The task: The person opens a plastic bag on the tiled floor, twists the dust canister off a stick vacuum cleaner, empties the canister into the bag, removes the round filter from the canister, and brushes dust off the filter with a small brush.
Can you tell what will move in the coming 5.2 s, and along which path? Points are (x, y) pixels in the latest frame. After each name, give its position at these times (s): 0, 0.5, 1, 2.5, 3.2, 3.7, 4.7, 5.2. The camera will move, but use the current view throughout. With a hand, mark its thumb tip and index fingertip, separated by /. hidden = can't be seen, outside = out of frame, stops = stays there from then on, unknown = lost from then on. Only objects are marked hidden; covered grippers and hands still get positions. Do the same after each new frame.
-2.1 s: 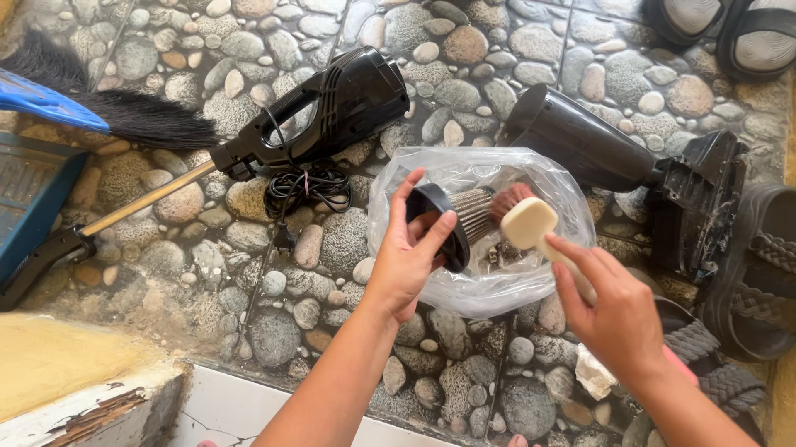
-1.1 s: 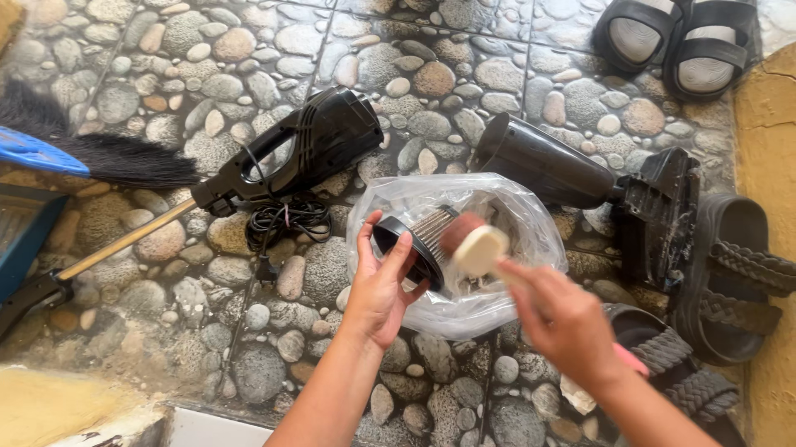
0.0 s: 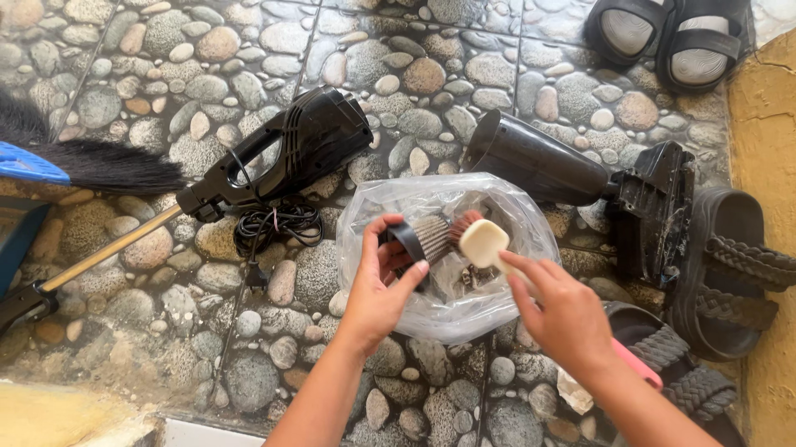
round pleated vacuum filter with black rim: (417, 245) (417, 248) (425, 242) (424, 241) (433, 236) (417, 230) (422, 250) (419, 252)
small cream brush with red bristles and pink handle: (529, 283) (528, 279) (555, 264) (547, 270) (553, 280) (547, 276) (544, 278) (540, 277)
left hand: (425, 266)/(398, 217) (440, 290)/(411, 218) (428, 287)/(409, 222) (430, 290)/(400, 211) (447, 284)/(405, 203) (433, 262)/(366, 200) (420, 272)/(387, 230) (424, 269)/(378, 221)
right hand: (507, 282)/(501, 253) (514, 279)/(504, 250) (534, 262)/(531, 233) (524, 267)/(519, 240) (531, 280)/(523, 248) (529, 281)/(521, 253) (523, 282)/(514, 247) (523, 278)/(515, 252)

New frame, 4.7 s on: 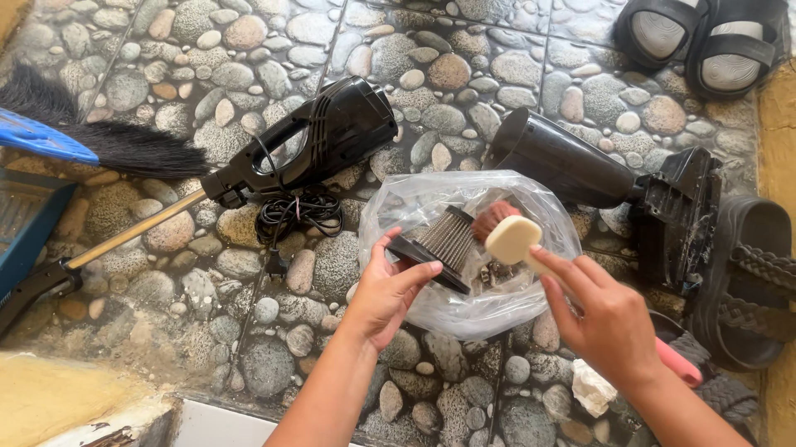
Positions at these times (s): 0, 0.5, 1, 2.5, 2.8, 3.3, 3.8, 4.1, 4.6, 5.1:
round pleated vacuum filter with black rim: (437, 247) (434, 249) (434, 241) (435, 243) (434, 240) (436, 230) (439, 239) (439, 239) (438, 252) (431, 251)
small cream brush with red bristles and pink handle: (560, 281) (556, 280) (547, 279) (555, 285) (551, 287) (541, 300) (533, 296) (535, 293) (558, 278) (536, 284)
left hand: (434, 269)/(401, 226) (439, 266)/(393, 217) (447, 291)/(434, 235) (405, 243)/(393, 218) (396, 243)/(390, 219) (396, 246)/(392, 215) (396, 236)/(399, 225) (438, 257)/(394, 231) (430, 247)/(390, 225) (429, 246)/(394, 221)
right hand: (538, 284)/(531, 248) (538, 280)/(531, 253) (529, 279)/(516, 252) (528, 289)/(523, 257) (529, 293)/(521, 258) (524, 304)/(513, 271) (522, 299)/(510, 264) (521, 295)/(511, 262) (536, 281)/(529, 248) (524, 286)/(515, 253)

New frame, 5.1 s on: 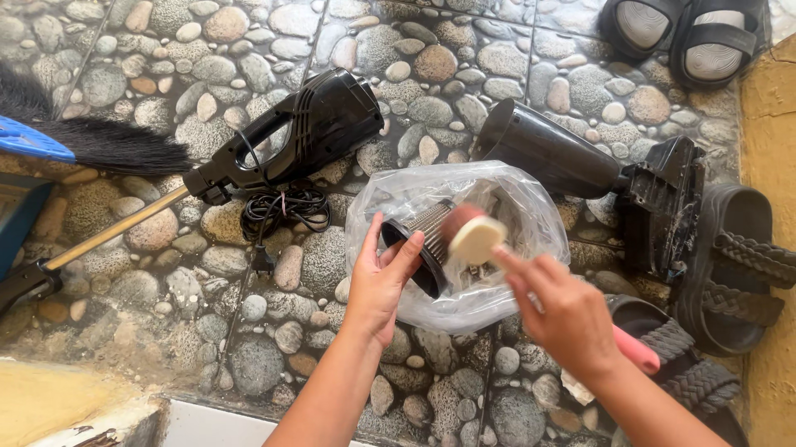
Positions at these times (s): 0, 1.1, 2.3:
small cream brush with red bristles and pink handle: (526, 276) (539, 275) (545, 259)
left hand: (419, 240)/(383, 215) (409, 234)/(395, 223) (437, 252)/(383, 209)
right hand: (514, 278)/(505, 245) (515, 283)/(504, 252) (529, 257)/(528, 223)

